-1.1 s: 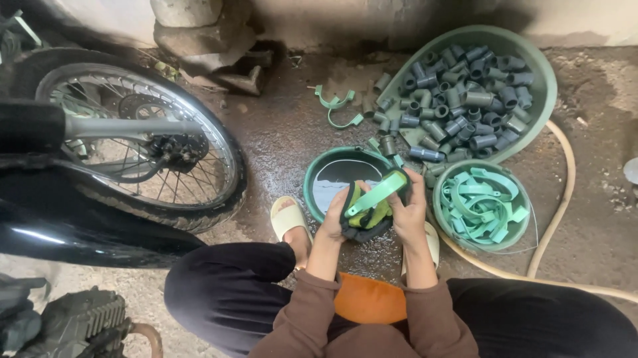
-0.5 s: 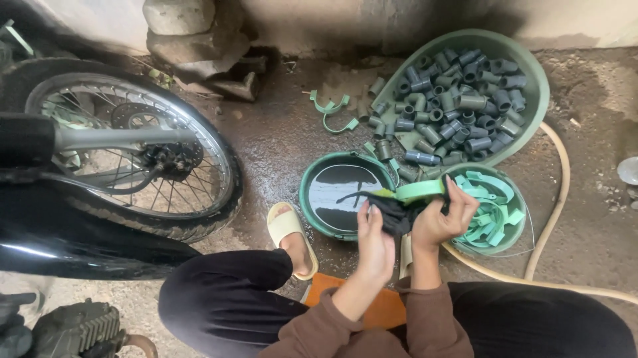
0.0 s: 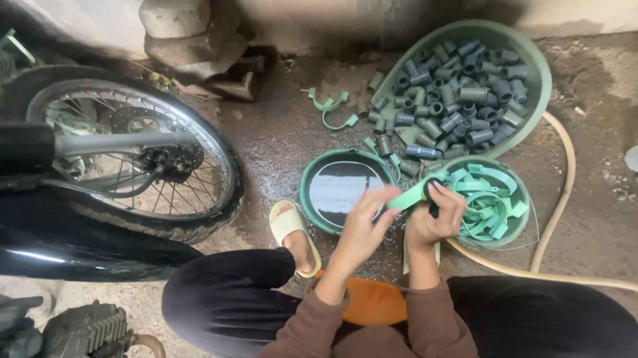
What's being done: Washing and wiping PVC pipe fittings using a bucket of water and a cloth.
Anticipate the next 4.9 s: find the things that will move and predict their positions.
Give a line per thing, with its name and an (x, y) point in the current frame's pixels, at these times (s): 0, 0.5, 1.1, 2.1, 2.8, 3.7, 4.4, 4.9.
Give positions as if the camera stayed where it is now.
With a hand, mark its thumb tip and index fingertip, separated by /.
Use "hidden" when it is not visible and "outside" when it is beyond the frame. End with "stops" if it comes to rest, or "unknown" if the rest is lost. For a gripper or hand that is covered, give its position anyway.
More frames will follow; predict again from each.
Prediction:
mint green plastic pipe clamp: (411, 196) (383, 201) (389, 200) (383, 190) (410, 218) (396, 198) (372, 162) (388, 176)
green and black cloth: (432, 200) (376, 194) (414, 193) (401, 205) (454, 200) (442, 206) (377, 211) (426, 205)
left hand: (400, 209)/(401, 192) (375, 216)/(376, 219) (364, 221)/(372, 224) (354, 217)/(367, 222) (388, 220)/(388, 225) (365, 219)/(371, 226) (326, 147)/(350, 147) (346, 181)/(358, 180)
right hand: (434, 183)/(429, 186) (405, 181)/(386, 177) (423, 184)/(412, 169) (417, 182)/(410, 184) (473, 206)/(471, 191) (470, 169)/(460, 175) (399, 193)/(383, 191) (477, 208)/(476, 186)

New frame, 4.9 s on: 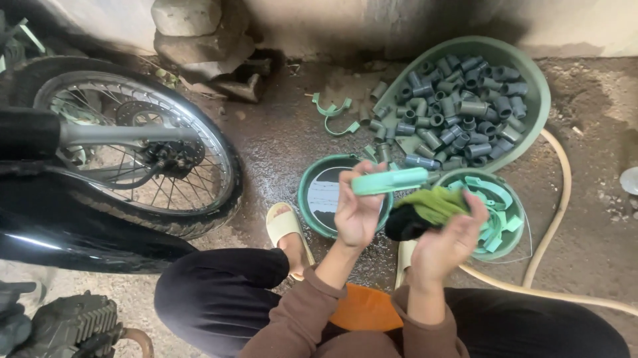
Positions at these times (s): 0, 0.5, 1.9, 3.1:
mint green plastic pipe clamp: (387, 181) (371, 187) (367, 240) (368, 238)
green and black cloth: (423, 212) hidden (373, 212) (364, 217)
left hand: (345, 183)/(357, 184) (328, 179)/(347, 200) (325, 176)/(375, 156) (379, 190)/(379, 170)
right hand: (473, 217)/(472, 196) (376, 205)/(365, 200) (358, 218)/(360, 202) (364, 222)/(365, 215)

